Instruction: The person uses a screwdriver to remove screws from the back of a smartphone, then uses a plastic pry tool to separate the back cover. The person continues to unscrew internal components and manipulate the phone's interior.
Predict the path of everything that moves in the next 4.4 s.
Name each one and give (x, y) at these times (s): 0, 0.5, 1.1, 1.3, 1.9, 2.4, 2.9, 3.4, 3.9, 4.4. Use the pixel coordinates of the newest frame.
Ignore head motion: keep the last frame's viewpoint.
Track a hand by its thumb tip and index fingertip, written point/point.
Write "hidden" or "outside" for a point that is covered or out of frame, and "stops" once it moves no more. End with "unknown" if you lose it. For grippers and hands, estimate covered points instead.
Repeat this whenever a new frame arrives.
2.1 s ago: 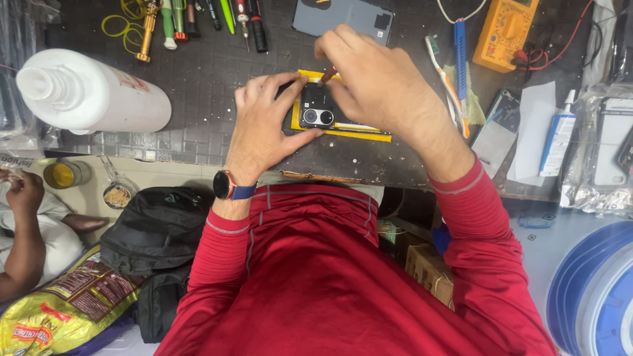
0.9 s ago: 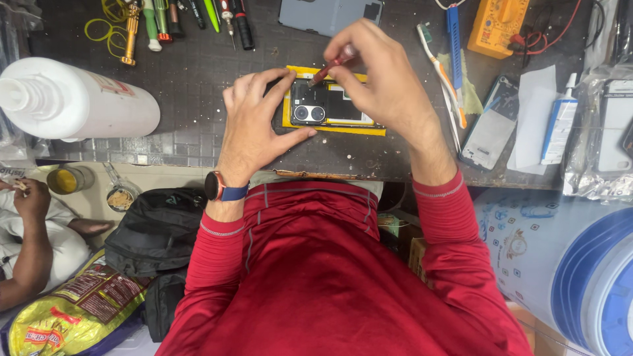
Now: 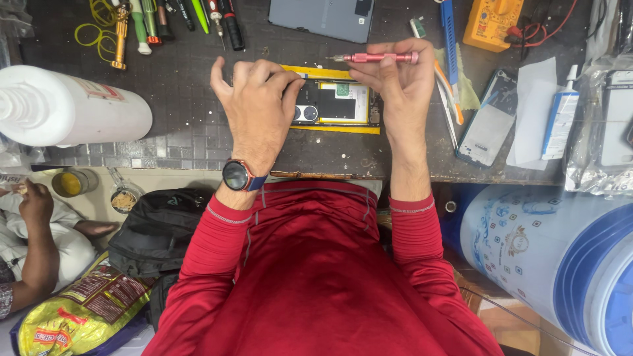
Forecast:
red precision screwdriver: (376, 57) (388, 58) (373, 69) (353, 67) (336, 77) hidden hidden hidden hidden hidden
left hand: (300, 80)/(295, 79) (298, 45)/(290, 42) (310, 24)/(299, 21) (292, 82)/(279, 69) (312, 137)/(284, 75) (313, 133)/(288, 79) stops
right hand: (389, 54)/(396, 47) (403, 53)/(413, 37) (355, 77)/(408, 35) (331, 83)/(382, 31) (320, 93)/(356, 44) (298, 86)/(315, 78) (300, 91)/(304, 74) (295, 95)/(288, 78) (300, 102)/(289, 85) (314, 98)/(294, 75)

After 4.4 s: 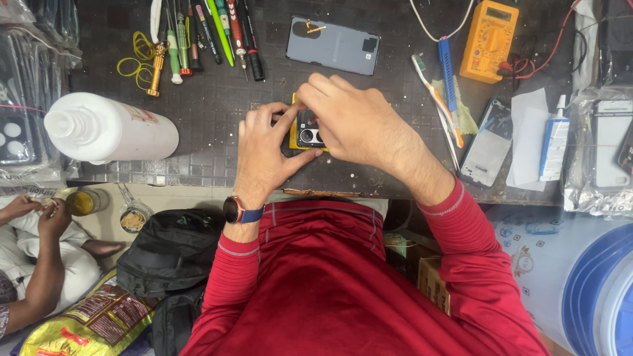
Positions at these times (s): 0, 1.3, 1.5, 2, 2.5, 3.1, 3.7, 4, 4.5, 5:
red precision screwdriver: hidden hidden hidden (318, 107) (345, 89) (335, 91) hidden hidden hidden hidden
left hand: (319, 153)/(300, 107) (319, 153)/(297, 105) (319, 155)/(297, 108) (319, 154)/(298, 103) (310, 137)/(294, 105) stops
right hand: (325, 122)/(308, 102) (313, 134)/(307, 105) (314, 120)/(309, 101) (319, 110)/(313, 91) (353, 84)/(365, 70) (321, 99)/(346, 70) (293, 90)/(307, 83) (307, 101)/(299, 90) (307, 101)/(300, 90) (302, 104)/(306, 87)

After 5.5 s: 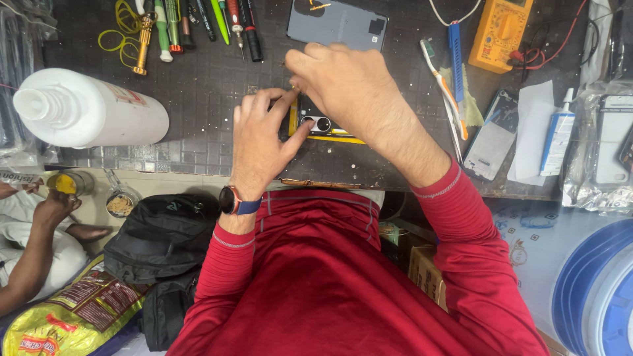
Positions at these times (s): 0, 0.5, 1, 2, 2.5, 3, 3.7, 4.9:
red precision screwdriver: hidden hidden hidden (308, 76) (316, 75) (352, 87) (351, 126) hidden
left hand: (312, 124)/(296, 89) (310, 124)/(296, 90) (310, 124)/(296, 88) (310, 125)/(296, 88) (310, 125)/(296, 90) (323, 132)/(300, 81) (317, 145)/(302, 87) (314, 140)/(302, 87)
right hand: (299, 82)/(304, 68) (304, 86)/(305, 72) (310, 86)/(304, 72) (309, 85)/(305, 68) (311, 85)/(313, 63) (358, 79)/(373, 59) (332, 134)/(363, 111) (313, 137)/(317, 122)

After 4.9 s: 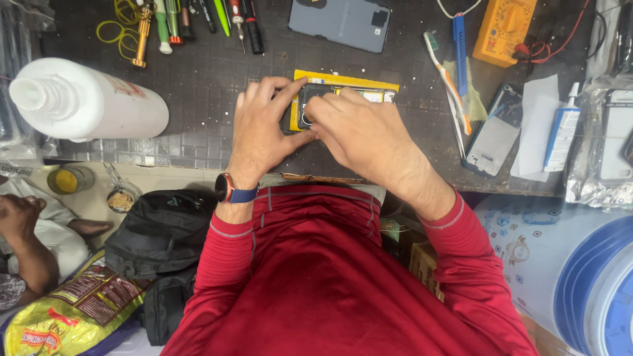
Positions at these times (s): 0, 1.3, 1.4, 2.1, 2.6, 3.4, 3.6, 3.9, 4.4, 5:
red precision screwdriver: hidden hidden hidden hidden hidden (360, 97) (343, 105) (334, 110) hidden hidden
right hand: (314, 131)/(318, 116) (324, 134)/(315, 118) (331, 135)/(315, 120) (321, 133)/(325, 118) (322, 134)/(320, 120) (359, 96)/(383, 71) (323, 116)/(355, 86) (318, 120)/(340, 92) (294, 130)/(299, 112) (354, 124)/(369, 70)

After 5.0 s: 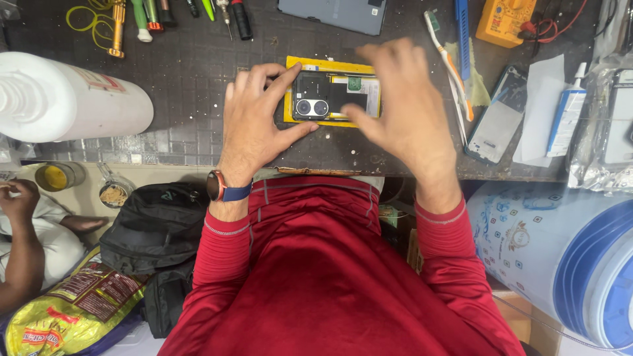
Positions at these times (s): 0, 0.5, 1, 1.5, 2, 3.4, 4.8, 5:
red precision screwdriver: hidden hidden hidden (366, 106) (367, 109) (353, 140) (369, 115) (356, 133)
black smartphone with exposed interior: (336, 97) (339, 98) (329, 84) (333, 94) (334, 98) (332, 87) (331, 95) (331, 96)
left hand: (314, 130)/(296, 67) (313, 129)/(292, 63) (273, 84)/(327, 46) (286, 81)/(333, 47) (292, 90)/(330, 50) (304, 102)/(334, 64) (307, 115)/(330, 72) (307, 117)/(331, 72)
right hand: (351, 112)/(366, 55) (356, 130)/(362, 75) (326, 134)/(354, 74) (339, 112)/(344, 81) (336, 116)/(340, 88) (336, 117)/(338, 95) (343, 131)/(351, 97) (337, 128)/(338, 96)

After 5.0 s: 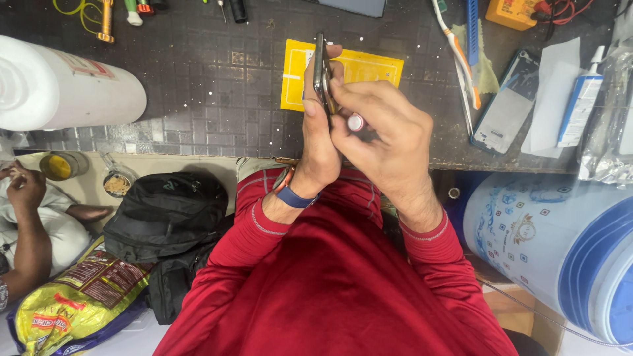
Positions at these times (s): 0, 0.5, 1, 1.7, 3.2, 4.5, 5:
red precision screwdriver: (356, 123) (359, 123) (358, 121) (360, 133) (368, 126) (423, 100) (418, 104)
black smartphone with exposed interior: (323, 81) (326, 83) (322, 83) (331, 86) (323, 106) (317, 111) (353, 157)
left hand: (304, 105)/(331, 57) (299, 108)/(333, 56) (293, 98)/(337, 58) (299, 111)/(340, 63) (293, 136)/(350, 76) (254, 86)/(343, 56) (317, 93)/(387, 106)
right hand: (336, 117)/(337, 83) (341, 117)/(343, 96) (334, 114)/(338, 90) (345, 123)/(348, 90) (321, 145)/(339, 117) (403, 114)/(403, 89) (389, 109)/(381, 106)

